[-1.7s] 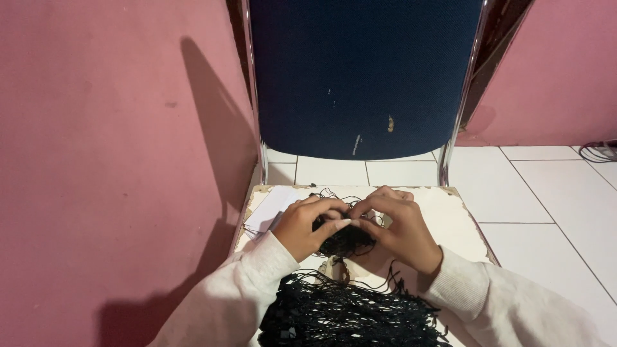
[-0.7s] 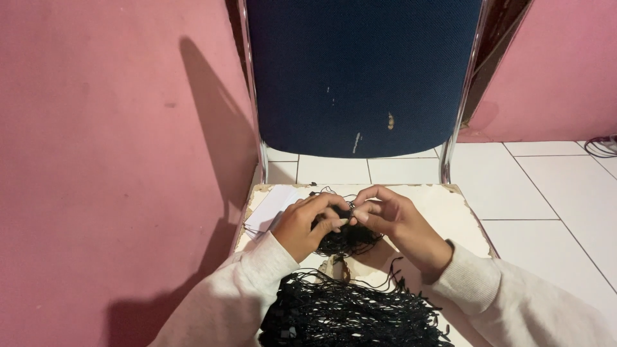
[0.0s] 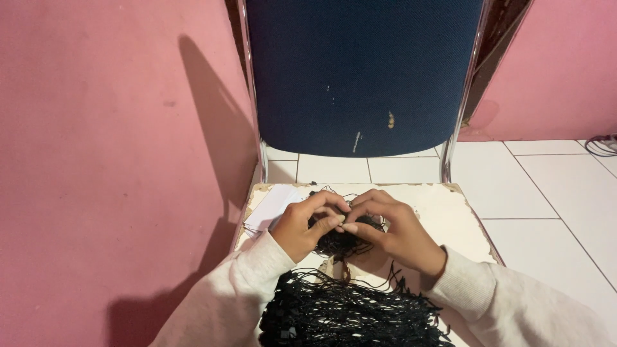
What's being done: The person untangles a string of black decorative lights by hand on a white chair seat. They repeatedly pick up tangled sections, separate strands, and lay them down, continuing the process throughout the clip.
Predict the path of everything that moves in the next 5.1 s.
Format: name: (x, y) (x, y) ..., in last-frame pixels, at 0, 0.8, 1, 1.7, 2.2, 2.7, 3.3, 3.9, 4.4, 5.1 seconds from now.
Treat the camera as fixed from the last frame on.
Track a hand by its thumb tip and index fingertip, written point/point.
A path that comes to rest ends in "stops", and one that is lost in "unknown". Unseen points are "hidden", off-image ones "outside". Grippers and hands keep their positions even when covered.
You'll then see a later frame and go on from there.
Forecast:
tangled bundle of black strings: (342, 233) (340, 231) (342, 223) (338, 227) (338, 227) (338, 227) (329, 231) (340, 228) stops
single black string: hidden hidden hidden (342, 202) (335, 195) (341, 293) hidden hidden hidden hidden
left hand: (339, 217)/(348, 209) (336, 207)/(341, 217) (335, 208)/(343, 219) (298, 188)/(316, 204) (275, 194)/(292, 201) (285, 292)/(285, 305) (310, 239)/(310, 237) (332, 232)/(330, 213) (324, 205)/(325, 207) (332, 210)/(332, 215)
right hand: (348, 227)/(346, 222) (342, 252)/(327, 213) (331, 262)/(319, 237) (361, 205)/(360, 202) (380, 198)/(375, 195) (397, 302)/(398, 304) (328, 277)/(320, 233) (335, 223)/(331, 217) (345, 213)/(339, 213) (337, 219)/(338, 215)

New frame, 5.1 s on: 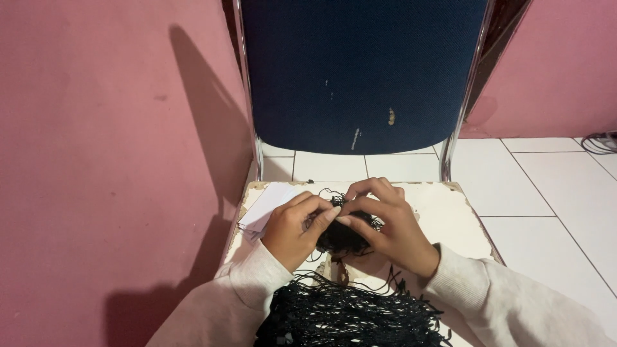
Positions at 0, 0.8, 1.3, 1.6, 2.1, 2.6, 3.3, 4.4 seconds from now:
single black string: hidden hidden hidden hidden hidden hidden (365, 195) (337, 287)
left hand: (335, 209)/(335, 215) (331, 209)/(324, 211) (340, 214)/(334, 210) (338, 211)/(333, 211) (320, 209)/(322, 218) (353, 244)/(343, 244) (320, 206)/(319, 208) (277, 296)/(285, 289)
right hand: (340, 219)/(341, 215) (346, 211)/(343, 211) (345, 214)/(341, 213) (341, 224)/(333, 211) (349, 213)/(347, 211) (353, 205)/(353, 203) (393, 177)/(391, 176) (395, 281)/(386, 279)

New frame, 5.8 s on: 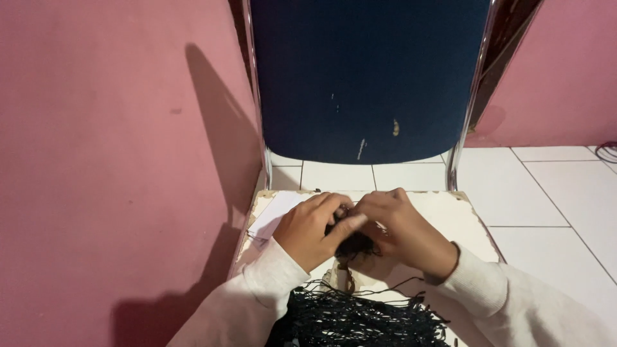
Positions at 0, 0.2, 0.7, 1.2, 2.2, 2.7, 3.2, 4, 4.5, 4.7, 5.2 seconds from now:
single black string: hidden hidden hidden hidden hidden hidden (336, 199) (324, 188) (361, 204) (370, 201) (339, 267)
left hand: (360, 221)/(353, 208) (364, 224)/(357, 207) (356, 215)/(349, 206) (353, 218)/(351, 214) (344, 201)/(348, 203) (346, 202)/(346, 203) (314, 189)/(320, 195) (294, 192)/(303, 189) (355, 239)/(352, 241) (348, 215)/(345, 222) (282, 281)/(276, 289)
right hand: (359, 227)/(358, 230) (357, 210)/(352, 209) (362, 205)/(356, 204) (356, 214)/(350, 210) (360, 213)/(355, 215) (350, 223)/(351, 213) (359, 213)/(353, 212) (356, 214)/(357, 216) (371, 194)/(363, 195) (382, 186)/(376, 191) (397, 249)/(403, 263)

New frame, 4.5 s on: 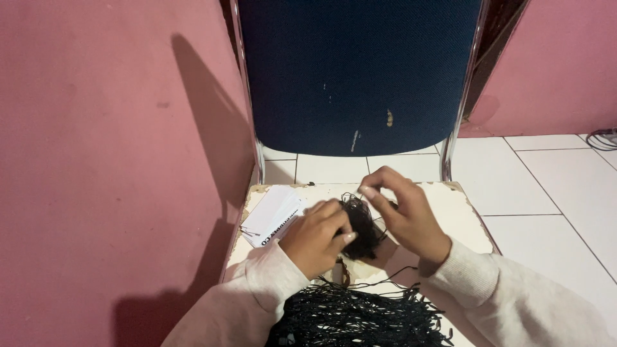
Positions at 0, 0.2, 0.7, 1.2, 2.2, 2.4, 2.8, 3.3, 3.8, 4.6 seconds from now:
tangled bundle of black strings: (355, 227) (341, 222) (341, 222) (341, 222) (331, 237) (346, 233) (344, 227) (350, 226) (344, 227) (351, 233)
single black string: (355, 198) (364, 195) (332, 263) (338, 295) hidden hidden hidden hidden hidden hidden
left hand: (349, 233)/(346, 236) (341, 210)/(338, 217) (275, 279)/(268, 286) (272, 313)/(265, 314) (319, 221)/(332, 212) (340, 219)/(338, 200) (346, 217)/(339, 217) (349, 223)/(342, 211) (313, 198)/(326, 213) (333, 218)/(340, 221)
right hand: (365, 188)/(356, 189) (376, 179)/(369, 184) (391, 243)/(397, 257) (397, 312)/(427, 305) (338, 240)/(338, 235) (348, 219)/(344, 211) (347, 230)/(347, 215) (355, 213)/(351, 207) (347, 227)/(344, 223) (350, 233)/(343, 208)

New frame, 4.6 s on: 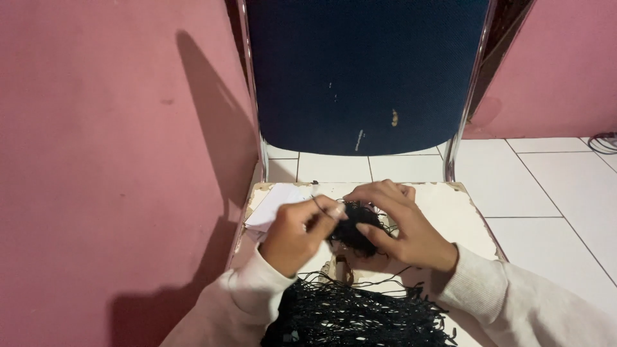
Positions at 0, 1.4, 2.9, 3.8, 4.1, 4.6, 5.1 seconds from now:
tangled bundle of black strings: (356, 227) (350, 219) (341, 229) (357, 233) stops
single black string: (324, 209) (352, 232) hidden hidden hidden hidden hidden
left hand: (338, 212)/(346, 216) (353, 246)/(357, 247) (333, 198)/(343, 205) (348, 231)/(352, 207) (352, 230)/(348, 227) (345, 219)/(342, 216) (341, 212)/(344, 215)
right hand: (355, 228)/(347, 203) (362, 237)/(357, 232) (329, 236)/(331, 214) (355, 223)/(349, 216) (355, 223)/(349, 217) (350, 224)/(343, 212) (355, 218)/(352, 215)

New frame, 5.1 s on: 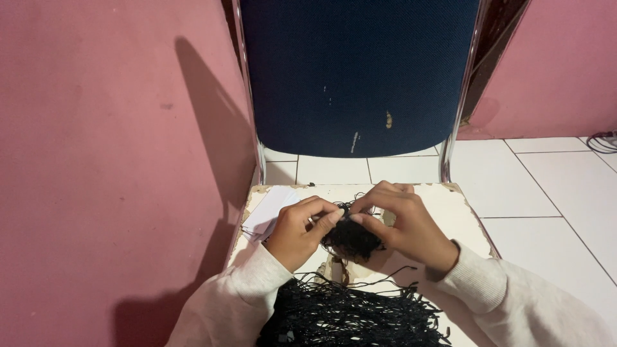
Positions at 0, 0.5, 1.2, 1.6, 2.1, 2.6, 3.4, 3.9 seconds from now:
tangled bundle of black strings: (351, 232) (352, 227) (345, 226) (345, 223) (346, 224) (340, 220) stops
left hand: (339, 211)/(342, 215) (353, 242)/(346, 214) (323, 221)/(331, 210) (316, 218)/(326, 208) (339, 232)/(339, 222) (321, 218)/(327, 211) (323, 226)/(327, 204) (347, 223)/(339, 215)
right hand: (353, 218)/(350, 215) (359, 205)/(352, 199) (348, 238)/(349, 226) (362, 202)/(360, 200) (375, 189)/(369, 189) (353, 213)/(353, 203) (378, 190)/(368, 175) (369, 218)/(350, 193)

